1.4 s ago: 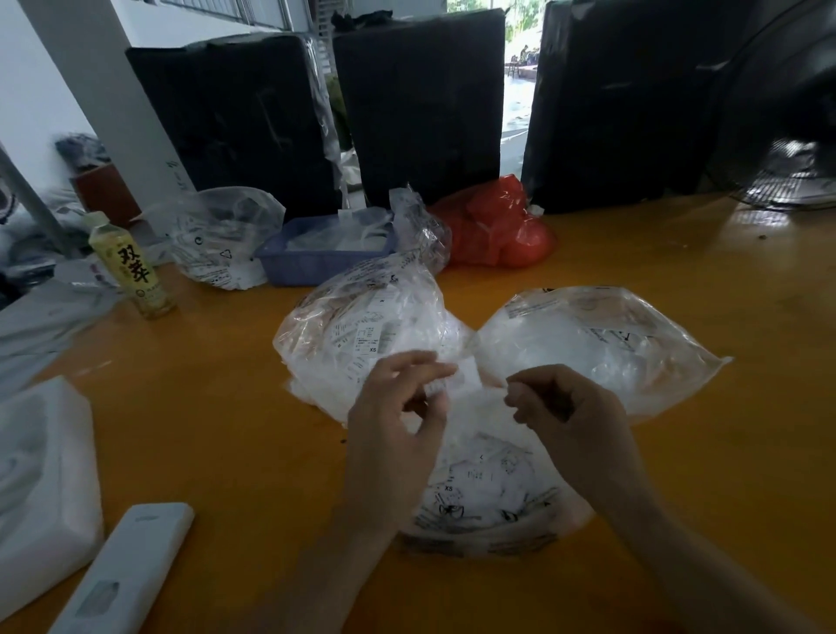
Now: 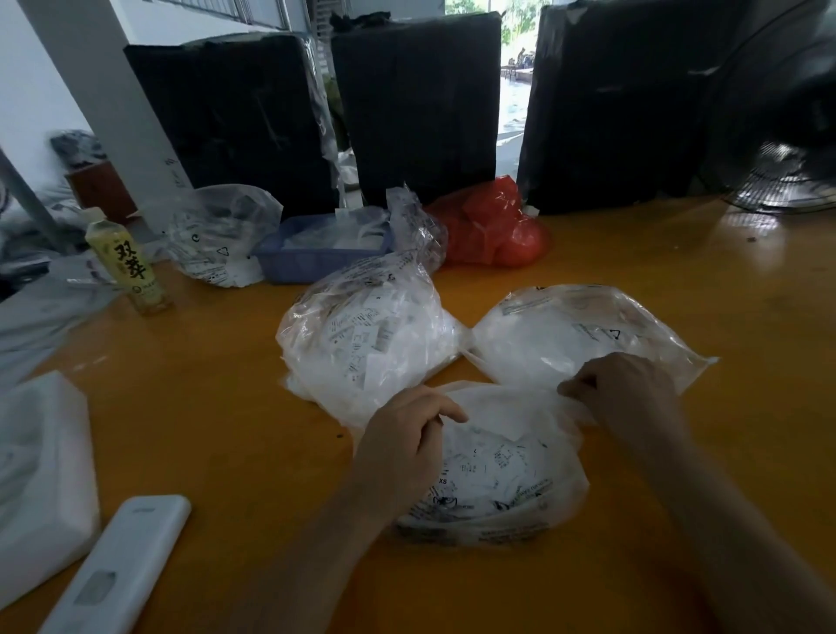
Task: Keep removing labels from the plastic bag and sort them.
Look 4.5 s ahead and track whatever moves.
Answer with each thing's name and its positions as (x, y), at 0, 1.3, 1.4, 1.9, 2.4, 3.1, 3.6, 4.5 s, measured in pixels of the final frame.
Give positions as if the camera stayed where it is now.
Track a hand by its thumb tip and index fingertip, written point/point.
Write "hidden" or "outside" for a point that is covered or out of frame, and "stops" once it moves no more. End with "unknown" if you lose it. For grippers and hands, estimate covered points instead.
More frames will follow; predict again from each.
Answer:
white printed label: hidden hidden hidden hidden hidden (502, 446) (516, 402) (510, 380)
small clear plastic pouch: hidden (438, 395) (436, 391) (435, 395) (437, 391) (433, 389) (445, 397) (455, 401)
left hand: (428, 408)/(462, 414) (443, 392)/(448, 386) (446, 396)/(447, 386) (447, 407)/(447, 391) (429, 387)/(441, 382) (426, 385)/(436, 385) (436, 393)/(448, 389) (446, 399)/(460, 392)
right hand: (561, 376)/(578, 386) (535, 356)/(532, 350) (579, 339)/(577, 336) (580, 365)/(599, 328) (470, 448)/(458, 421) (505, 411)/(504, 419) (526, 371)/(517, 379) (513, 383)/(514, 378)

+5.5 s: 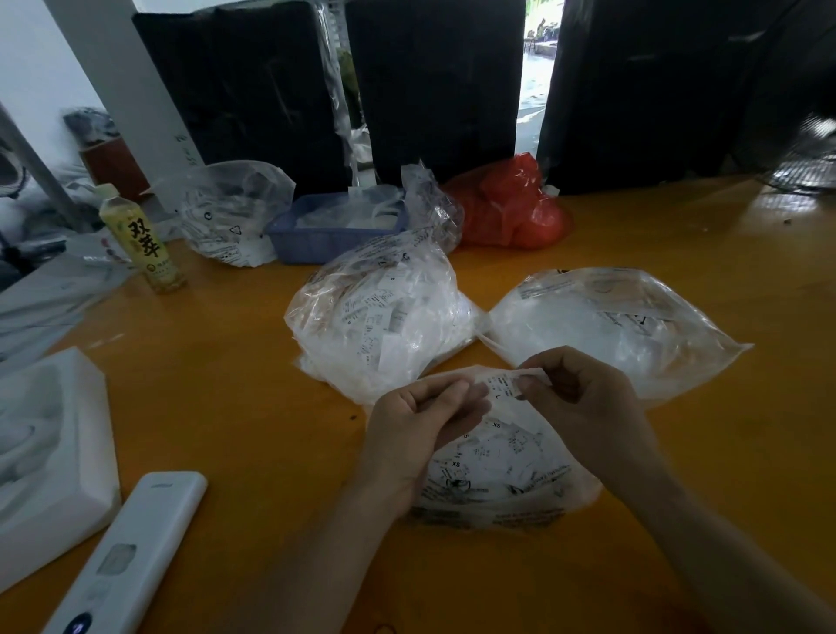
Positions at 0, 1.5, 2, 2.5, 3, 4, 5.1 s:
white printed label: (515, 383) (490, 391) (479, 381) hidden hidden hidden hidden
left hand: (466, 385)/(476, 376) (476, 388)/(477, 375) (475, 386)/(481, 355) (371, 326)/(379, 302) (408, 322)/(427, 304) (457, 385)/(456, 375) (459, 389)/(458, 375)
right hand: (521, 380)/(520, 376) (516, 383)/(515, 372) (516, 382)/(515, 370) (615, 370)/(604, 336) (597, 322)/(592, 323) (488, 448)/(477, 435) (537, 371)/(539, 347)

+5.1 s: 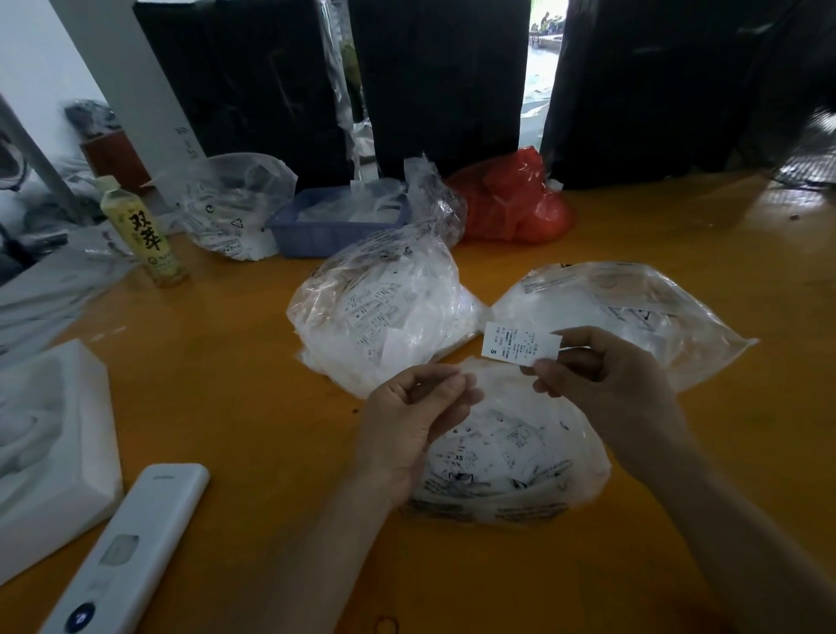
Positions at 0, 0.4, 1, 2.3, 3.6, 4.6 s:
white printed label: (520, 345) (518, 349) (514, 353) (478, 380) hidden hidden
small clear plastic pouch: (457, 379) (459, 375) (463, 376) (478, 380) hidden hidden
left hand: (462, 383)/(461, 369) (459, 375)/(462, 368) (457, 373)/(467, 370) (485, 382)/(491, 356) (453, 389)/(490, 391) (488, 385)/(491, 376)
right hand: (540, 365)/(543, 341) (546, 356)/(546, 355) (541, 359)/(543, 353) (512, 379)/(513, 356) (609, 351)/(605, 353) (509, 375)/(494, 407)

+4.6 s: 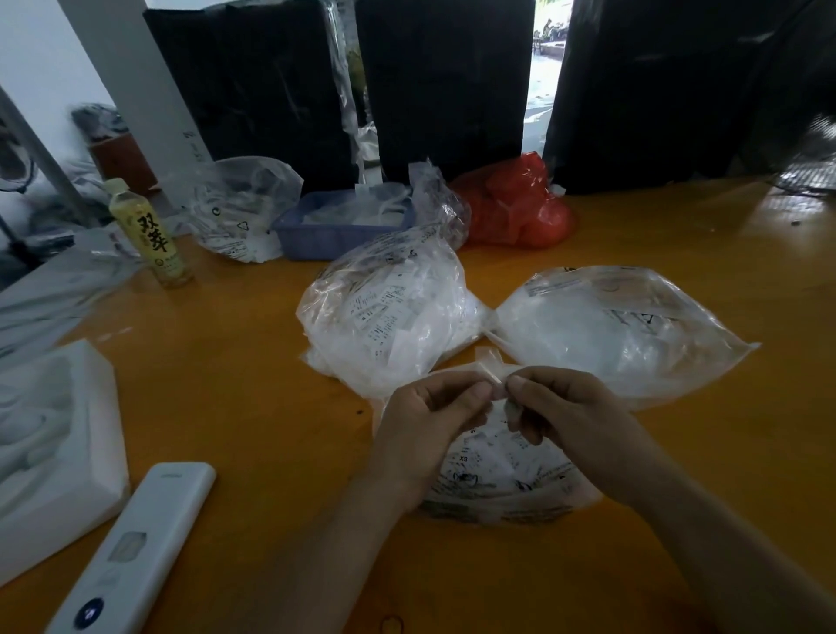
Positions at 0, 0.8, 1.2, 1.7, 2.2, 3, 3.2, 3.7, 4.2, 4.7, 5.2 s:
white printed label: hidden hidden hidden hidden (504, 384) (526, 367) (524, 371) (506, 394) (481, 400) (483, 363) hidden
small clear plastic pouch: (492, 373) (445, 365) (452, 368) (452, 367) (458, 370) (479, 385) (483, 387) (487, 394) (480, 400) (486, 363) hidden
left hand: (494, 386)/(496, 377) (446, 358)/(448, 358) (448, 369)/(451, 358) (449, 369)/(456, 357) (454, 369)/(461, 360) (474, 372)/(485, 375) (479, 377)/(490, 376) (483, 382)/(494, 378) (480, 378)/(487, 371) (463, 371)/(471, 336) (390, 321)/(413, 311)
right hand: (514, 376)/(499, 408) (499, 410)/(486, 399) (485, 416)/(478, 385) (506, 402)/(505, 405) (523, 377)/(518, 377) (534, 373)/(523, 344) (533, 366)/(529, 344) (519, 383)/(510, 373) (499, 391)/(499, 386) (529, 365)/(524, 354) (596, 371)/(590, 356)

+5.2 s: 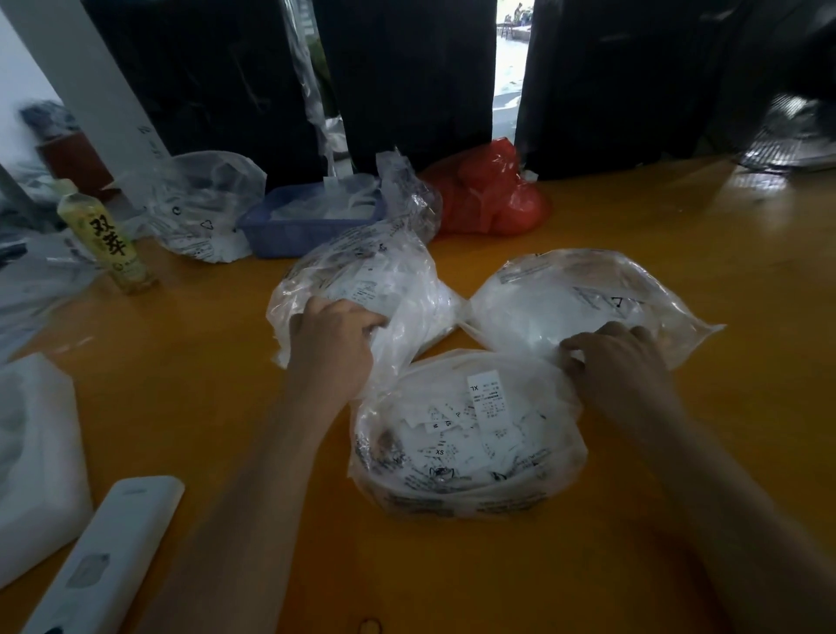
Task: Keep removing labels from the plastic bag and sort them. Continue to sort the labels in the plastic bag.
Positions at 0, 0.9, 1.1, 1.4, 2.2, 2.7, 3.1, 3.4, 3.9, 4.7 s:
white printed label: hidden hidden hidden hidden hidden (497, 363) (487, 371) (477, 373) (485, 374) (470, 386)
small clear plastic pouch: hidden (476, 385) (467, 385) (470, 384) (439, 374) (446, 374) (452, 375) (455, 375) (454, 385) (449, 385)
left hand: (359, 318)/(384, 306) (466, 368)/(481, 371) (469, 374)/(478, 383) (466, 378)/(471, 374) (435, 368)/(443, 362) (440, 368)/(451, 364) (445, 367)/(456, 366) (448, 366)/(457, 364) (465, 377)/(458, 370) (451, 372)/(447, 360)
right hand: (570, 356)/(564, 342) (493, 357)/(481, 396) (482, 369)/(477, 355) (483, 371)/(485, 375) (465, 436)/(488, 418) (510, 355)/(507, 341) (499, 362)/(495, 349) (494, 369)/(488, 356) (499, 364)/(497, 352) (490, 369)/(486, 355)

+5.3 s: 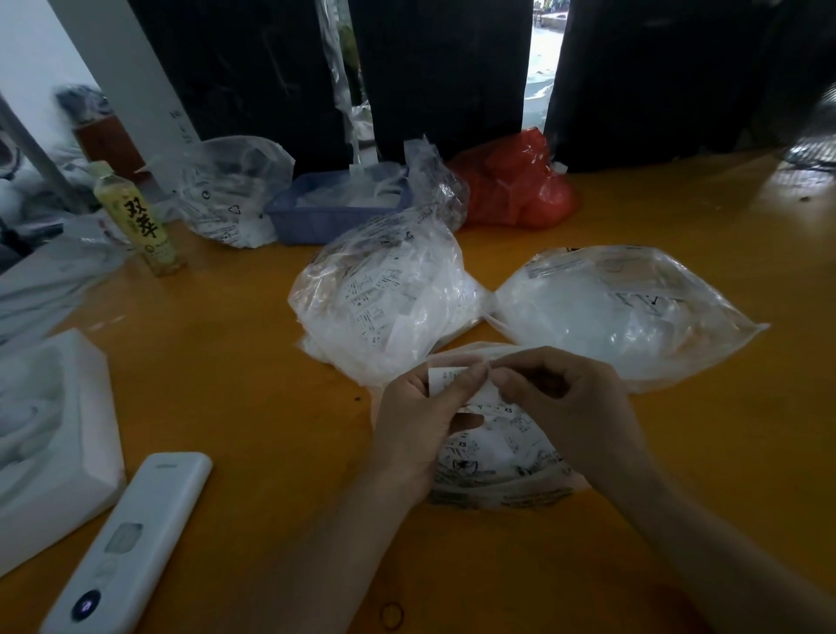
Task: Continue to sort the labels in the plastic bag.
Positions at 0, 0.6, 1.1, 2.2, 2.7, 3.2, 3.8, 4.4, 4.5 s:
white printed label: (458, 387) (380, 292) hidden hidden hidden hidden hidden hidden hidden
white printed label: hidden hidden hidden hidden hidden (520, 361) (533, 348) (514, 370) (506, 377)
small clear plastic pouch: (458, 387) (380, 292) hidden hidden hidden hidden hidden hidden hidden
small clear plastic pouch: hidden hidden hidden (482, 361) (451, 359) (454, 358) (465, 361) (485, 377) (488, 379)
left hand: (484, 362)/(485, 358) (377, 295)/(379, 262) (384, 308)/(408, 280) (486, 360)/(490, 360) (461, 361)/(458, 347) (459, 361)/(457, 350) (462, 360)/(472, 352) (491, 366)/(493, 360) (491, 370)/(493, 362)
right hand: (499, 378)/(494, 366) (551, 338)/(548, 330) (621, 339)/(610, 335) (503, 370)/(505, 378) (502, 398)/(502, 371) (534, 347)/(532, 359) (549, 334)/(540, 343) (525, 354)/(517, 349) (515, 364)/(507, 361)

